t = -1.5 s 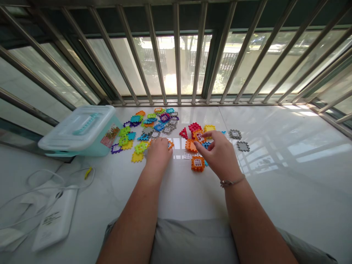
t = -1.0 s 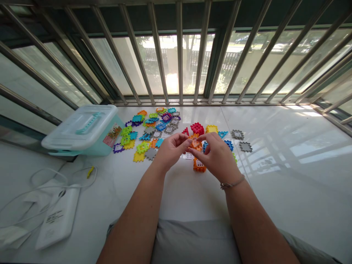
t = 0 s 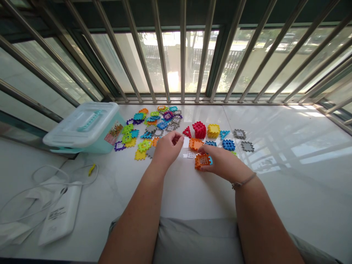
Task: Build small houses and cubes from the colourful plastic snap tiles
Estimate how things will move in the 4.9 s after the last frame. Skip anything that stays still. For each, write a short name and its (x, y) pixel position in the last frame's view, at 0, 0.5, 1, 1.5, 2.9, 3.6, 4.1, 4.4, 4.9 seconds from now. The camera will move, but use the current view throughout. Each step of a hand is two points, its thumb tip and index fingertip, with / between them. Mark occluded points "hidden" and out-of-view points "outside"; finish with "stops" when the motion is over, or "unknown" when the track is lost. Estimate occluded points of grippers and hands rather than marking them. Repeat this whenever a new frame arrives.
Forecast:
orange window tile: hidden (176, 143) (176, 145) (179, 148) (200, 152) (202, 160) (201, 161) (201, 161) hidden
lime green window tiles: (127, 134) (127, 134) (127, 134) (127, 134) (127, 134) (127, 134) (127, 134) (127, 134) (131, 128)
left hand: (184, 138)/(183, 140) (179, 146)/(177, 139) (174, 149)/(177, 147) (178, 152)/(178, 148) (201, 149)/(197, 146) (188, 136)/(186, 139) (173, 138)/(170, 136) (157, 135)/(145, 134) (148, 129)/(140, 130)
right hand: (203, 168)/(199, 155) (201, 170)/(196, 155) (198, 168)/(196, 155) (194, 164)/(194, 154) (200, 160)/(197, 142) (202, 168)/(198, 154) (199, 159)/(198, 153) (197, 155)/(199, 154) (197, 151)/(199, 154)

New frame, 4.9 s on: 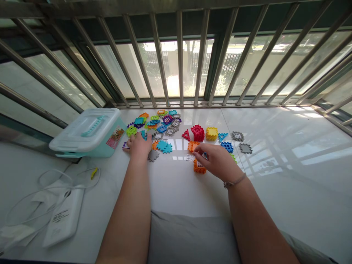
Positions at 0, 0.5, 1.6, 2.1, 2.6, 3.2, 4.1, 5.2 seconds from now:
lime green window tiles: (131, 132) (133, 132) hidden (171, 148) (180, 146) (190, 146) (228, 157) (226, 157)
left hand: (148, 133)/(140, 134) (149, 132)/(140, 131) (153, 125)/(153, 131) (154, 129)/(168, 135) (179, 142)/(181, 136) (195, 146)/(184, 139) (175, 137)/(173, 138) (174, 136)/(172, 137)
right hand: (194, 154)/(197, 157) (193, 155)/(195, 158) (194, 153)/(195, 155) (185, 159)/(187, 151) (188, 154)/(187, 153) (192, 156)/(186, 147) (232, 162)/(231, 150) (227, 160)/(229, 152)

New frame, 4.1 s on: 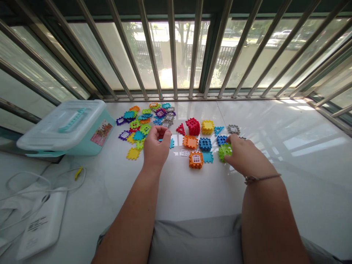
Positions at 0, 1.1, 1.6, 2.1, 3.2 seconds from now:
left hand: (169, 131)/(167, 132) (167, 130)/(166, 131) (195, 150)/(191, 155) (207, 207)/(205, 218) (204, 193)/(201, 206)
right hand: (229, 156)/(228, 144) (224, 154)/(226, 146) (225, 135)/(227, 141) (205, 141)/(207, 149) unknown

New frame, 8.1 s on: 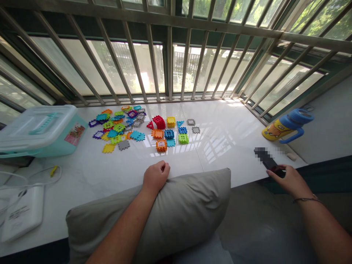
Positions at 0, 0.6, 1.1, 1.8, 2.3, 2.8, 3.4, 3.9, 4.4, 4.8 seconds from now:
black smartphone: (269, 161) (263, 163) (261, 167) (261, 168) (262, 170) (262, 170) (261, 169) (262, 168) (270, 159) (274, 155)
right hand: (268, 169)/(278, 166) (259, 168)/(271, 158) (255, 172)/(265, 160) (255, 172)/(266, 160) (260, 169)/(268, 162) (268, 170)/(269, 167) (259, 172)/(268, 166) (257, 174)/(270, 165) (266, 166)/(280, 159) (269, 152)/(275, 148)

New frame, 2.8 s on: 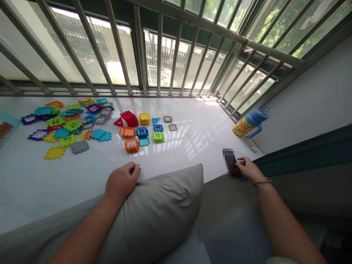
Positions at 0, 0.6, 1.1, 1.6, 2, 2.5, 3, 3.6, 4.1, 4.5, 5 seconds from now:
black smartphone: (232, 163) (231, 162) (232, 161) (238, 153) (240, 149) (241, 165) hidden hidden hidden hidden hidden
turquoise square tile: (103, 136) (103, 136) (103, 136) (103, 136) (103, 136) (103, 136) (103, 136) (104, 135) (104, 136) (111, 149) (111, 149)
left hand: (137, 166)/(133, 176) (137, 166)/(133, 175) (137, 166)/(133, 175) (137, 166)/(133, 176) (138, 165)/(134, 176) (135, 164)/(133, 173) (89, 141)/(93, 152) (105, 134)/(99, 130) (106, 136)/(102, 129) (106, 131)/(104, 130) (118, 142)/(114, 147)
right hand: (236, 162)/(237, 160) (229, 165)/(237, 159) (228, 167)/(238, 158) (235, 159)/(245, 152) (237, 147)/(241, 143) (125, 153)/(121, 152) (98, 140)/(94, 141) (157, 107)/(154, 117) unknown

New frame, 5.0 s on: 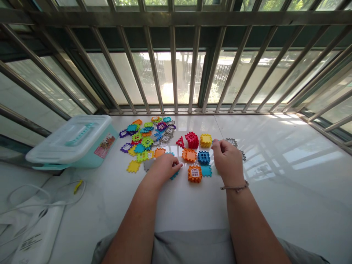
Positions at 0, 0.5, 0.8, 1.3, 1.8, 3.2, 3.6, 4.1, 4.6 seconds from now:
stack of orange window tiles: (195, 174) (195, 174) (195, 174) (186, 172) stops
orange window tile: (195, 172) (195, 172) (195, 172) (186, 171) stops
left hand: (180, 164)/(176, 170) (196, 185)/(195, 163) (193, 182)/(197, 168) (184, 180)/(189, 167) (173, 175)/(175, 163) (178, 154)/(183, 152) stops
right hand: (215, 140)/(213, 152) (218, 139)/(215, 151) (216, 140)/(214, 151) (215, 140)/(213, 151) (210, 143)/(212, 153) (206, 142)/(201, 147) (201, 146)/(199, 161) (194, 151)/(194, 165) (192, 153)/(191, 164)

